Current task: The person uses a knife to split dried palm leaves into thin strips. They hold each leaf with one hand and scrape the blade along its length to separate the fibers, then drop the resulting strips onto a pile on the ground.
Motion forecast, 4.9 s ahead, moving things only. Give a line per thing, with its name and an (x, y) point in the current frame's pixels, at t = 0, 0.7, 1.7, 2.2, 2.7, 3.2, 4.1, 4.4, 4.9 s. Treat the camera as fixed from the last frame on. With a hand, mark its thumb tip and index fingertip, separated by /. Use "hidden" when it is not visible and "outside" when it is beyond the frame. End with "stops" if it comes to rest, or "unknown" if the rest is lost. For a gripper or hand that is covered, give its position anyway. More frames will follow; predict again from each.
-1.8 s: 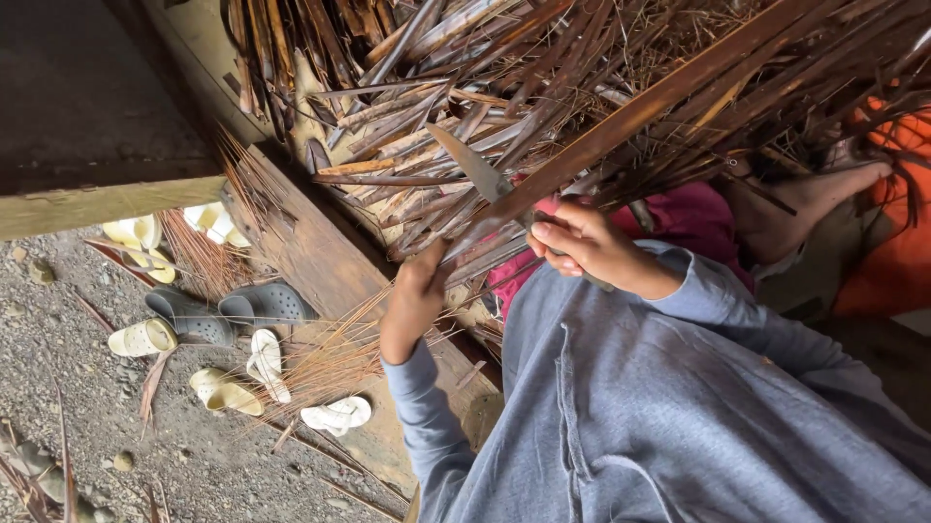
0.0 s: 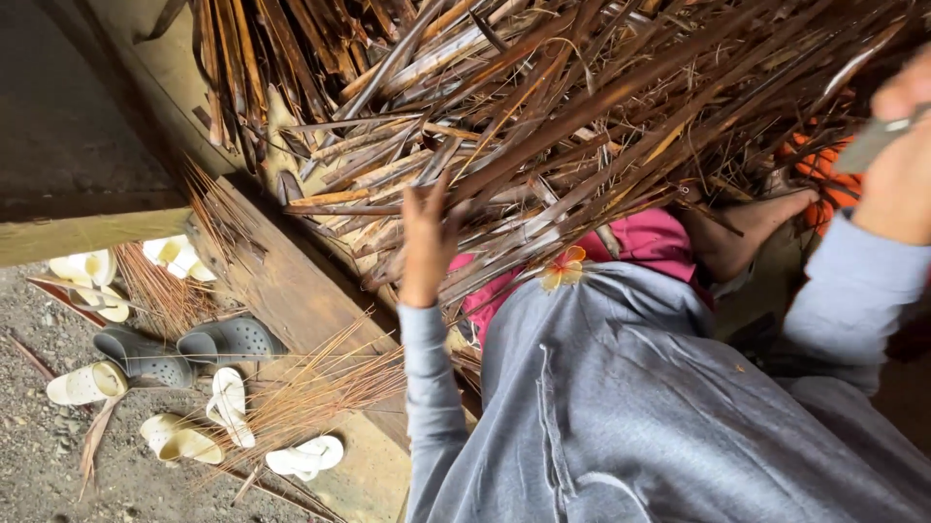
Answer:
knife: hidden (521, 176) (515, 220) (595, 144) (530, 198) (625, 129) (535, 174) (626, 137) (513, 231)
dried palm leaf with thin midrib: (626, 123) (560, 106) (582, 132) (561, 145) (563, 141) (565, 148) (567, 135) (567, 145) (563, 147)
left hand: (457, 221)/(445, 172) (508, 217)/(513, 208) (480, 251)/(489, 260) (503, 270)/(488, 231) (481, 257)/(490, 240) (463, 268)/(476, 268) (488, 239)/(496, 246) stops

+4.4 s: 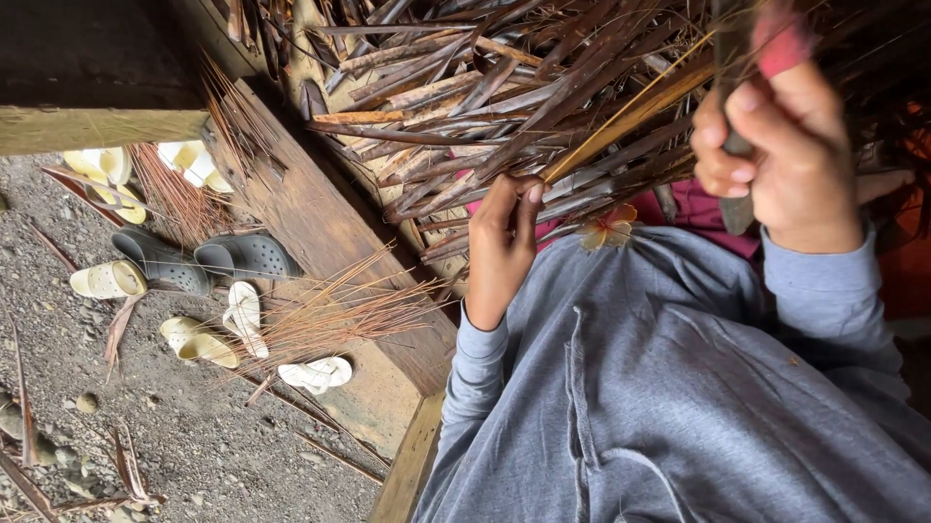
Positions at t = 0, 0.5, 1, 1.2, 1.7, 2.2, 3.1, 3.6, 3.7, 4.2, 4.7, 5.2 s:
knife: (730, 80) (565, 181) (705, 82) (675, 95) (575, 161) (557, 201) (665, 112) (602, 140) (609, 136) (720, 93) (879, 126) (551, 220)
dried palm leaf with thin midrib: (652, 83) (644, 85) (641, 93) (641, 92) (653, 78) (629, 78) (635, 105) (649, 95) (648, 95) (640, 111) (618, 138) (336, 178)
left hand: (537, 189)/(544, 193) (541, 189)/(545, 201) (524, 202)/(531, 207) (523, 210)/(528, 206) (538, 195)/(549, 198) (533, 196)/(543, 210) (527, 211)/(537, 217) (541, 204)/(548, 201) (536, 206)/(543, 201) (505, 215)/(511, 208) (434, 220)/(442, 215) (258, 315)/(230, 317)
right hand: (732, 103)/(725, 12) (600, 213)/(565, 162) (712, 121)/(680, 49) (688, 140)/(659, 62) (613, 204)/(584, 150) (595, 233)/(559, 173) (679, 154)/(659, 79) (635, 193)/(606, 129) (639, 187)/(610, 124) (731, 123)/(715, 37) outside/(912, 79) (599, 243)/(546, 218)

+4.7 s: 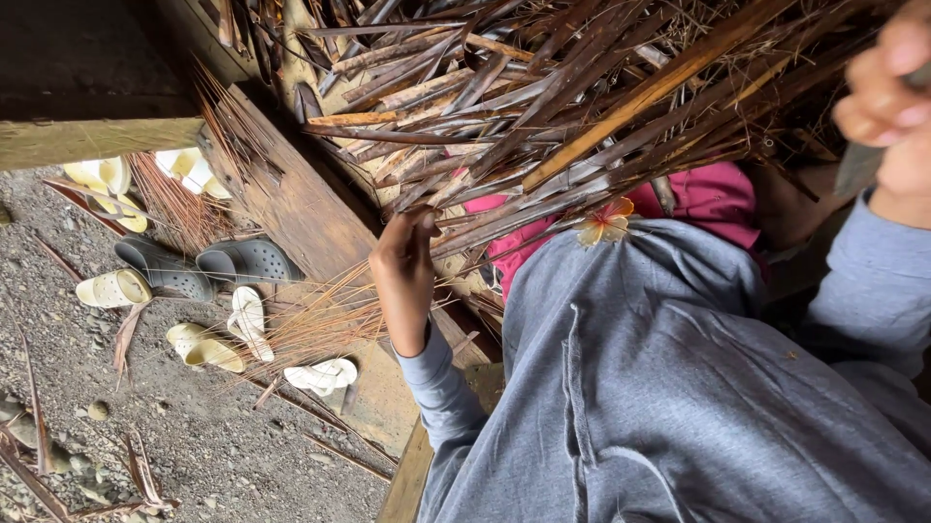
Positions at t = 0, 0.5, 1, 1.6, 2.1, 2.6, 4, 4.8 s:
knife: (877, 109) (545, 216) (555, 197) (571, 155) (569, 142) (548, 195) (603, 112) (573, 113)
dried palm leaf with thin midrib: (611, 131) (327, 182) (434, 244) (480, 194) (589, 141) (639, 109) (616, 66) (590, 69)
left hand: (428, 220)/(435, 215) (253, 322)/(225, 325) (287, 288)/(287, 308) (306, 269)/(306, 278) (438, 206)/(456, 202) (515, 201)/(526, 205) (530, 191)/(547, 197) (518, 185)/(532, 177)
right hand: outside/(910, 60) (594, 239)/(540, 215) (591, 226)/(543, 195) (597, 188)/(565, 134) (596, 176)/(567, 125) (580, 221)/(538, 180) (630, 149)/(601, 89) (604, 150)/(574, 94)

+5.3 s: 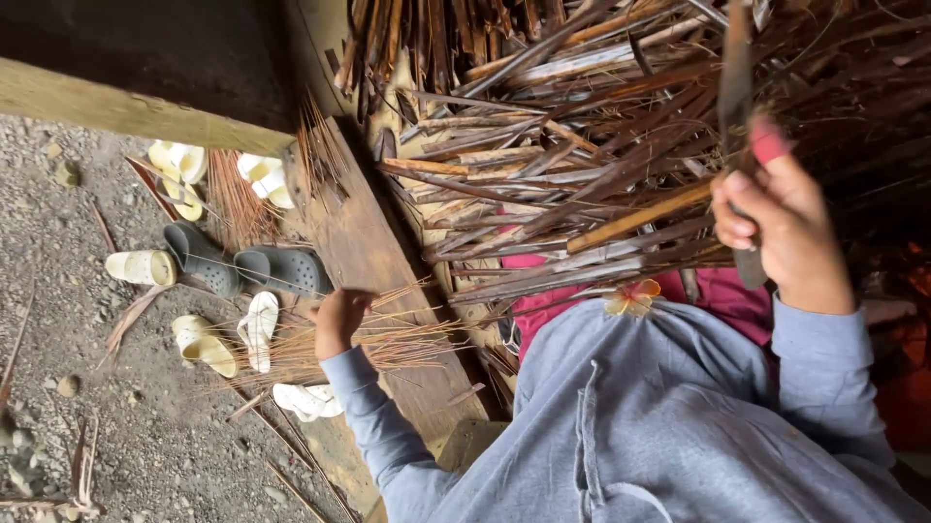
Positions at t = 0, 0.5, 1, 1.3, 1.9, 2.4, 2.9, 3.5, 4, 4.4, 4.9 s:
knife: (736, 134) (704, 158) (705, 164) (692, 154) (618, 198) (622, 240) (629, 232) (614, 232) (716, 149) (622, 196) (712, 164)
dried palm leaf with thin midrib: hidden hidden hidden outside outside (785, 102) (766, 122) (729, 135) (736, 145) (707, 145) (703, 168)
left hand: (376, 291)/(383, 291) (458, 123)/(470, 109) (534, 23)/(529, 14) outside (548, 186)/(566, 195) (601, 238)/(597, 257) (590, 228)/(603, 218) (567, 236)/(578, 226) (577, 242)/(584, 238) (563, 249)/(566, 254) (480, 278)/(492, 269)
right hand: (731, 183)/(739, 102) (690, 196)/(707, 136) (697, 198)/(709, 158) (696, 185)/(689, 156) (639, 227)/(625, 180) (650, 276)/(620, 229) (652, 251)/(624, 229) (633, 253)/(606, 234) (717, 179)/(708, 168) (642, 235)/(623, 209) (714, 199)/(707, 170)

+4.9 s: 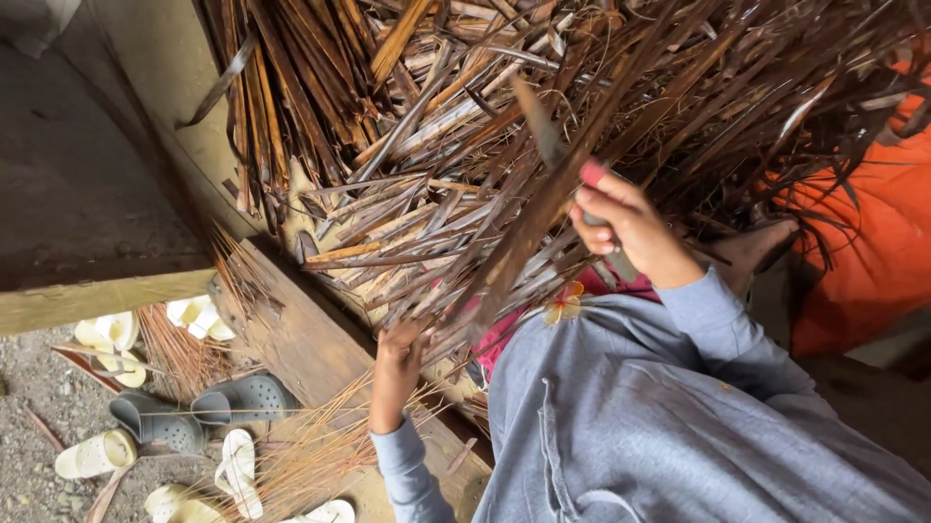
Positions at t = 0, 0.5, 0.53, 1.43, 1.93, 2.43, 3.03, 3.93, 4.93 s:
knife: (567, 174) (554, 203) (560, 200) (569, 188) (717, 42) (625, 141) (530, 245) (542, 207) (509, 256)
dried palm leaf with thin midrib: (567, 177) (561, 199) (562, 199) (522, 216) (491, 203) (214, 184) (526, 133) (559, 144) (570, 155)
left hand: (428, 337)/(436, 325) (405, 330)/(418, 310) (404, 330)/(417, 311) (347, 344)/(347, 332) (309, 354)/(308, 347) (307, 370)/(306, 350) (487, 254)/(493, 252) (469, 285)/(470, 264) (472, 294)/(474, 269)
right hand: (580, 201)/(568, 179) (566, 232)/(555, 204) (568, 227)/(557, 198) (585, 218)/(575, 179) (711, 80)/(714, 20) outside (562, 258)/(533, 216) (564, 225)/(540, 184) (530, 268)/(504, 252)

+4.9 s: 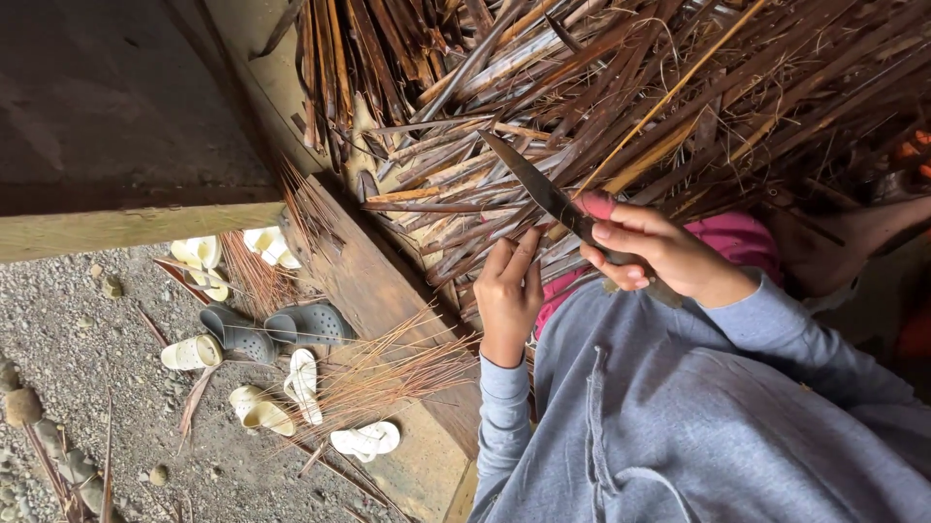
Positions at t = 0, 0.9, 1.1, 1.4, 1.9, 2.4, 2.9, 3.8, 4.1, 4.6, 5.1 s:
knife: (573, 218) (710, 98) (656, 136) (583, 201) (695, 107) (588, 195) (604, 173) (627, 153) (585, 202) (676, 138) (808, 93)
dried palm leaf with thin midrib: (662, 105) (638, 134) (637, 133) (615, 135) (630, 130) (630, 123) (621, 140) (624, 150) (606, 165) (599, 180) (564, 194)
left hand: (528, 255)/(533, 228) (480, 276)/(482, 250) (494, 269)/(497, 249) (513, 275)/(524, 270) (489, 282)/(501, 279) (525, 246)/(536, 250) (520, 264)/(531, 268) (494, 264)/(506, 257) (489, 276)/(501, 278) (427, 309)/(439, 307) (365, 340)/(375, 335)
right hand: (596, 234)/(568, 213) (719, 127)/(706, 83) (670, 167)/(651, 115) (607, 220)/(577, 193) (701, 122)/(687, 65) (610, 225)/(592, 169) (626, 204)/(598, 168) (648, 188)/(630, 140) (609, 221)/(591, 181) (683, 159)/(669, 120) (818, 89)/(840, 22)

